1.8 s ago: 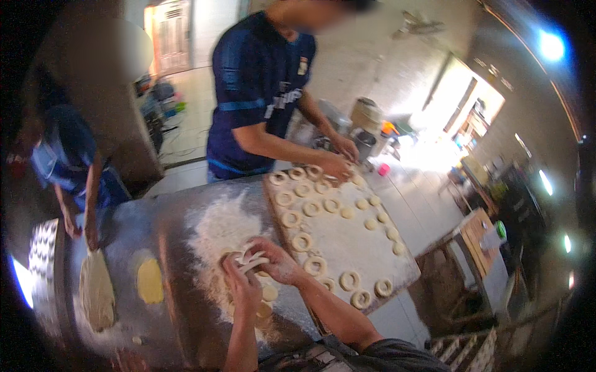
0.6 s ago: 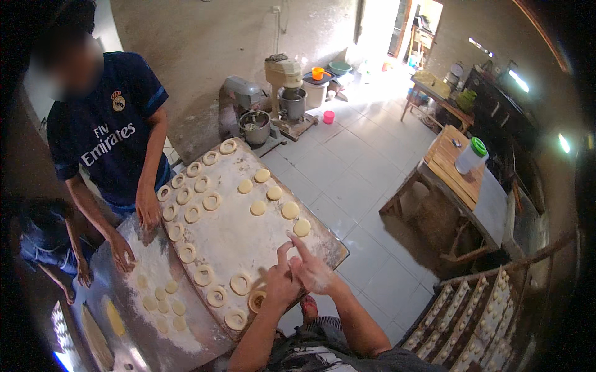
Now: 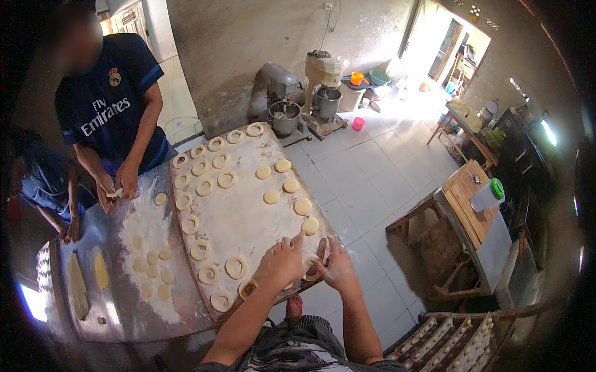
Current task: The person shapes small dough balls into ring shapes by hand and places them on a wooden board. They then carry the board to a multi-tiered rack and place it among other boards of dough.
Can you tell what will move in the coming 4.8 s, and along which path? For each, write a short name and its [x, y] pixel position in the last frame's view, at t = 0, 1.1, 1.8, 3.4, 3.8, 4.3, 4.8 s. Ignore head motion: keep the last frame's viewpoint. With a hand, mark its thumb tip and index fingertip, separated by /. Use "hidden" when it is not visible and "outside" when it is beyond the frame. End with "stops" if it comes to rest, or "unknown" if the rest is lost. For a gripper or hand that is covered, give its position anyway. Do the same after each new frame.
dough piece shaped into a ring: [271, 197] [161, 233] [130, 258] [332, 250] [335, 248] [336, 250] [328, 254]
dough piece shaped into a ring: [310, 226] [182, 274] [180, 282] stops
left hand: [309, 260]/[297, 232] [192, 279]/[189, 267] [136, 262]/[129, 254] [332, 230]/[322, 223] [329, 254]/[320, 226] [329, 256]/[324, 228] [311, 219]/[300, 207]
right hand: [316, 260]/[332, 236] [165, 233]/[162, 225] [139, 248]/[136, 235] [349, 238]/[352, 232] [334, 253]/[343, 243] [333, 256]/[345, 244] [332, 243]/[343, 233]

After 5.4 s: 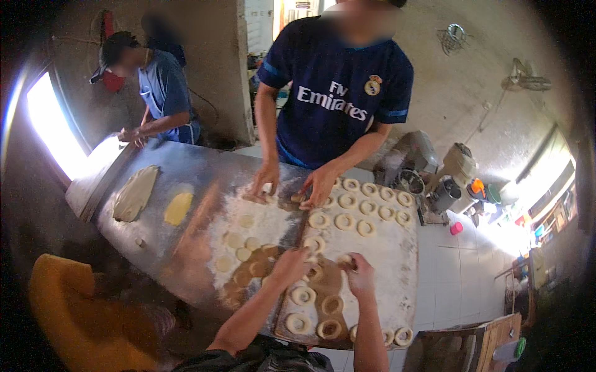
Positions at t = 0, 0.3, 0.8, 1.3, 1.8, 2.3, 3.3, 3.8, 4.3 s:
dough piece shaped into a ring: [346, 261] [273, 225] [254, 228] [246, 226] [280, 248] [358, 287] [359, 301] stops
dough piece shaped into a ring: [305, 253] [236, 244] hidden hidden hidden [257, 272] [257, 272] [246, 269] [238, 246]
left hand: [316, 266]/[312, 256] [252, 250]/[252, 244] [249, 233]/[248, 221] [246, 231]/[244, 221] [283, 249]/[286, 245] [343, 262]/[346, 262] [352, 301]/[355, 275] [248, 282]/[242, 270] [248, 261]/[247, 247]
right hand: [340, 264]/[346, 254] [276, 229]/[280, 222] [262, 234]/[270, 224] [254, 237]/[256, 222] [306, 245]/[297, 234] [381, 276]/[365, 259] [360, 299]/[380, 281] [258, 268]/[263, 260] [254, 244]/[262, 231]

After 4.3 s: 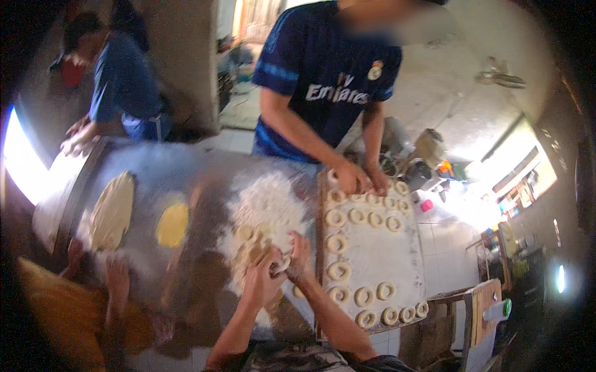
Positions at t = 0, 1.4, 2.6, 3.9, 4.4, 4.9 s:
dough piece shaped into a ring: [281, 265] [441, 283] [406, 289] stops
dough piece shaped into a ring: [299, 291] [299, 291] [302, 291] [376, 277] [439, 293] [442, 286]
left hand: [280, 273]/[277, 259] [421, 270]/[416, 268] [287, 297]/[277, 289] [350, 270]/[349, 265] [422, 277]/[419, 272] [443, 274]/[431, 263]
right hand: [279, 253]/[285, 238] [438, 270]/[420, 257] [303, 285]/[302, 277] [371, 273]/[358, 261] [431, 280]/[419, 273] [440, 272]/[431, 266]

